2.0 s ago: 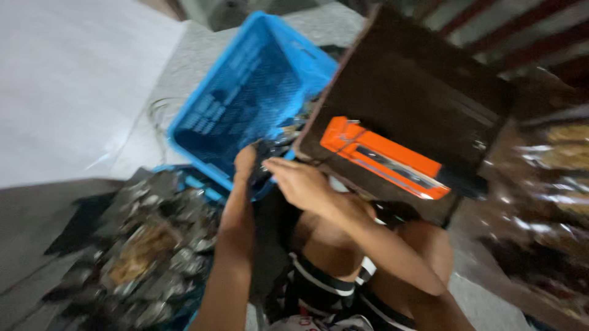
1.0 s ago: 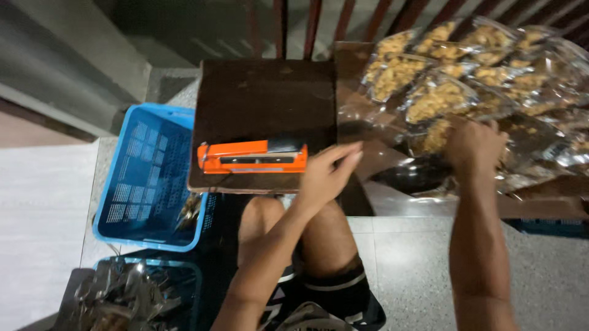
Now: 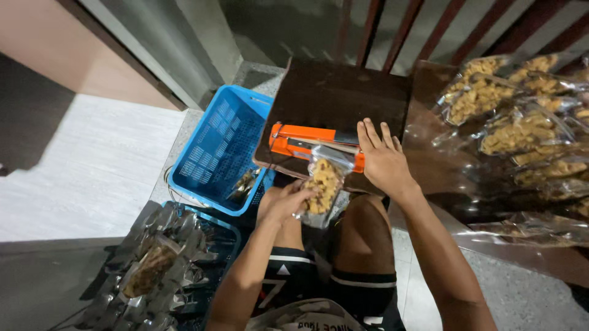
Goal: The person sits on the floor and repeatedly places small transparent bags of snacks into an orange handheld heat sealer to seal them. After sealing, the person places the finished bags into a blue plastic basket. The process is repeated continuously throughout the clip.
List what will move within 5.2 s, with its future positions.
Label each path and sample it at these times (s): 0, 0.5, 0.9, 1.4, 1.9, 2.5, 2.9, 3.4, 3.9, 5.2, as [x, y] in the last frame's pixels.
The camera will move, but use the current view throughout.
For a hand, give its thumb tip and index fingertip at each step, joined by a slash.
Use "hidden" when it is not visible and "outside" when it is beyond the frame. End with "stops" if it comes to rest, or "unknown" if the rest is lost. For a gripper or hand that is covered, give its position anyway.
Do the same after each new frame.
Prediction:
clear bag of yellow snacks: [322, 184] [315, 173] [313, 171] [314, 171] [315, 174] [323, 216] [293, 206] [214, 156] [256, 165] hidden
clear bag of yellow snacks: [477, 99] [477, 99] [477, 99] [477, 99] [477, 99] [477, 99] hidden hidden hidden [381, 192]
left hand: [317, 190]/[315, 183] [311, 177]/[297, 173] [308, 175]/[307, 171] [308, 176]/[310, 169] [310, 178]/[308, 174] [304, 234]/[314, 210] [273, 224]/[277, 179] [215, 150]/[212, 150] [246, 162]/[246, 156] [351, 219]/[346, 159]
right hand: [366, 152]/[362, 124] [370, 159]/[364, 132] [370, 155]/[361, 132] [374, 158]/[362, 132] [373, 158]/[362, 132] [369, 173]/[358, 171] [326, 184]/[317, 171] [214, 145]/[204, 131] [252, 141]/[244, 130] [427, 161]/[412, 154]

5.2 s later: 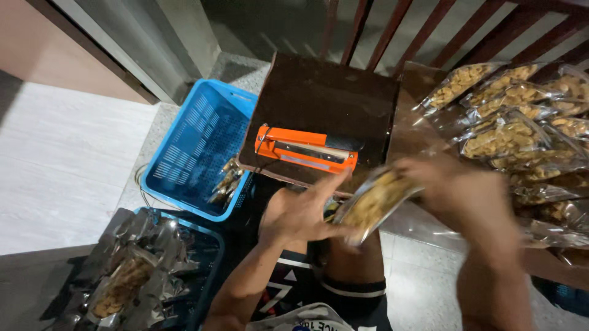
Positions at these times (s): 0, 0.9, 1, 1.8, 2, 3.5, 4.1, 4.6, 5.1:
clear bag of yellow snacks: [375, 204] [308, 185] [307, 183] [305, 185] [305, 185] [287, 233] [218, 154] [248, 153] hidden
left hand: [350, 234]/[345, 172] [294, 191]/[301, 191] [295, 190]/[302, 189] [291, 191]/[301, 188] [292, 191]/[301, 188] [267, 255]/[281, 227] [206, 142]/[207, 142] [237, 147]/[240, 146] [232, 135]/[230, 133]
right hand: [426, 178]/[410, 169] [366, 176]/[362, 148] [366, 175]/[362, 148] [371, 178]/[359, 151] [371, 179]/[359, 151] [305, 204]/[299, 195] [216, 140]/[203, 127] [222, 178]/[207, 168] [423, 158]/[424, 153]

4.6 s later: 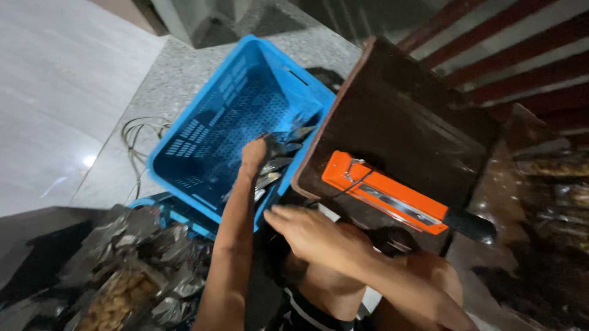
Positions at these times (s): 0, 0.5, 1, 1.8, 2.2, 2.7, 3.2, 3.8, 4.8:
clear bag of yellow snacks: hidden hidden outside [434, 296] [406, 271] [414, 278] [409, 273] [390, 250] outside
left hand: [271, 140]/[273, 137] [291, 151]/[289, 146] [458, 302]/[465, 291] [409, 298]/[403, 266] [389, 266]/[378, 244] [397, 272]/[386, 247] [391, 270]/[383, 245] [379, 242]/[363, 220] outside/[380, 286]
right hand: [284, 228]/[265, 209] [546, 261]/[539, 245] outside [512, 280]/[525, 246] [484, 268]/[490, 234] [471, 263]/[480, 232] [466, 256]/[464, 222] [458, 238]/[450, 204] [492, 303]/[472, 265]

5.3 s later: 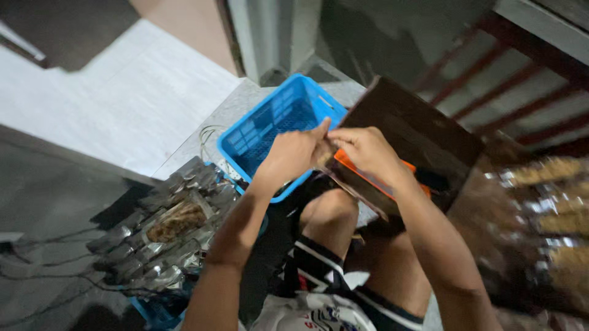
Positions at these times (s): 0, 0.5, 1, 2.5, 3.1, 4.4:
orange heat sealer: [382, 172] [382, 172] [382, 172] [382, 172] [384, 159] [381, 159]
clear bag of yellow snacks: [321, 153] [304, 125] [305, 135] hidden hidden hidden
clear bag of yellow snacks: [543, 172] [543, 172] [543, 172] [374, 208] [358, 181] [357, 187]
left hand: [323, 146]/[326, 118] [300, 112]/[302, 103] [312, 128]/[308, 128] [406, 219]/[402, 210] [381, 179]/[385, 187] [377, 180]/[384, 187]
right hand: [334, 141]/[328, 132] [318, 117]/[305, 102] [370, 121]/[364, 108] [480, 191]/[483, 158] [436, 189]/[443, 166] [435, 190]/[435, 168]

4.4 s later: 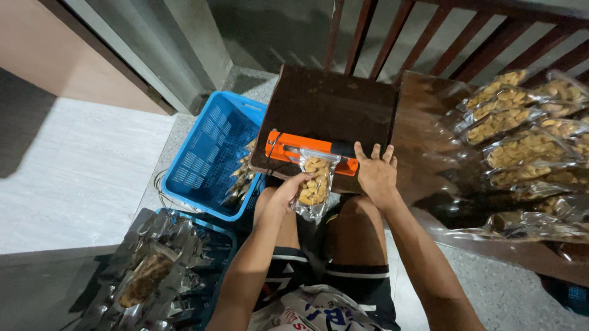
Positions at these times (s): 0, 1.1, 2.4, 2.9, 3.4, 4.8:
clear bag of yellow snacks: [315, 183] [292, 202] [252, 136] [244, 130] hidden hidden
left hand: [311, 175]/[323, 178] [275, 222]/[281, 188] [248, 123]/[250, 122] [248, 119]/[245, 111] [390, 195]/[386, 179] [312, 172]/[318, 168]
right hand: [365, 164]/[358, 144] [304, 174]/[302, 169] [240, 108]/[231, 101] [259, 100]/[249, 87] [404, 185]/[411, 148] [362, 150]/[356, 124]

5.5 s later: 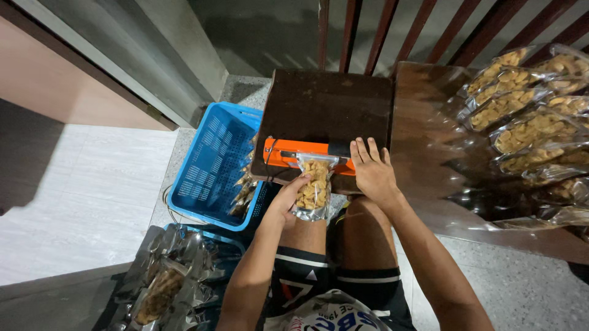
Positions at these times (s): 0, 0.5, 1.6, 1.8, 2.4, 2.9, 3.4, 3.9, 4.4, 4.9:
clear bag of yellow snacks: [313, 187] [313, 188] [311, 212] [299, 225] [201, 189] [223, 198] [221, 196] hidden hidden hidden
clear bag of yellow snacks: hidden hidden hidden hidden hidden hidden hidden hidden [539, 213] [520, 214]
left hand: [309, 176]/[317, 174] [310, 178]/[318, 174] [299, 210]/[303, 196] [284, 230]/[293, 206] [201, 187]/[192, 168] [219, 187]/[216, 177] [227, 199]/[223, 189] [306, 198]/[303, 194] [497, 216]/[500, 192] [495, 235]/[518, 194]
right hand: [361, 166]/[355, 143] [362, 167]/[356, 145] [347, 161]/[350, 138] [323, 186]/[320, 171] [200, 182]/[194, 181] [213, 187]/[208, 178] [217, 204]/[213, 197] [309, 205]/[296, 182] [561, 224]/[555, 198] [543, 218]/[537, 204]

